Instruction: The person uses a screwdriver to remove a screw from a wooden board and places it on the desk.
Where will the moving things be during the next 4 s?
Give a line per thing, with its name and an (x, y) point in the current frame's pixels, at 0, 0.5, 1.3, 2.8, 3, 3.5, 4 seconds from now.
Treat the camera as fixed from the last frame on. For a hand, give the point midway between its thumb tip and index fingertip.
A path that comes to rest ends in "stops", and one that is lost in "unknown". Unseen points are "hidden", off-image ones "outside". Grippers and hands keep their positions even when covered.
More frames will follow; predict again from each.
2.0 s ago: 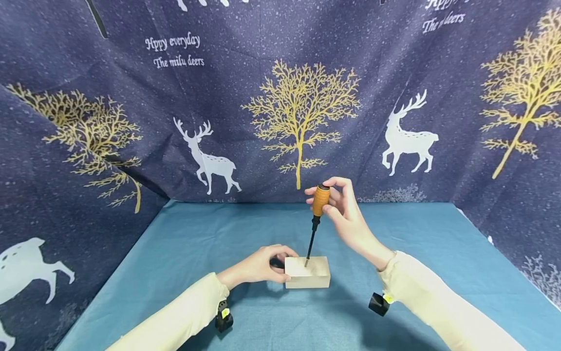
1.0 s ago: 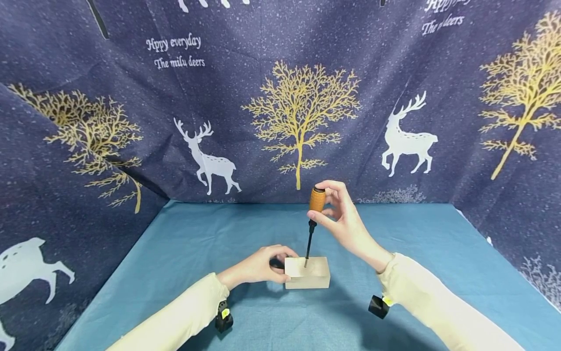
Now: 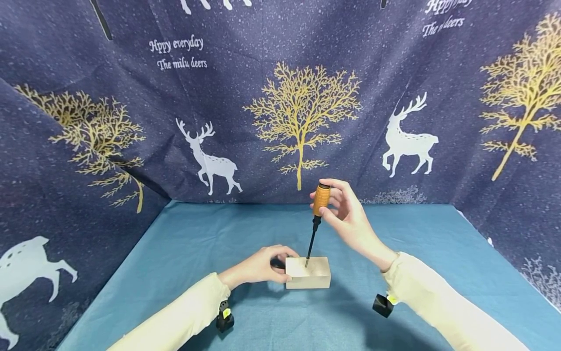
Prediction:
orange-handled screwdriver: (316, 221) (319, 218) (359, 222) (382, 254) (381, 256) (379, 259) (377, 264)
left hand: (295, 271) (295, 271) (295, 271) (307, 258) (308, 261) stops
right hand: (319, 195) (325, 193) (374, 201) (408, 254) (407, 257) (405, 265) (395, 269)

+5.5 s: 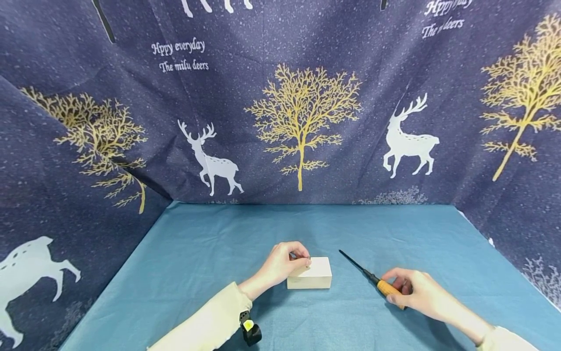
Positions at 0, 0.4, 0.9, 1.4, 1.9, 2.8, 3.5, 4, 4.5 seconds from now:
small dark metal screw: (309, 264) (308, 264) (308, 264) (309, 262) (310, 263) (308, 262) (275, 261) (260, 271) (258, 267)
left hand: (310, 262) (310, 262) (309, 262) (310, 263) (311, 263) (309, 261) (277, 261) (263, 268) (258, 268)

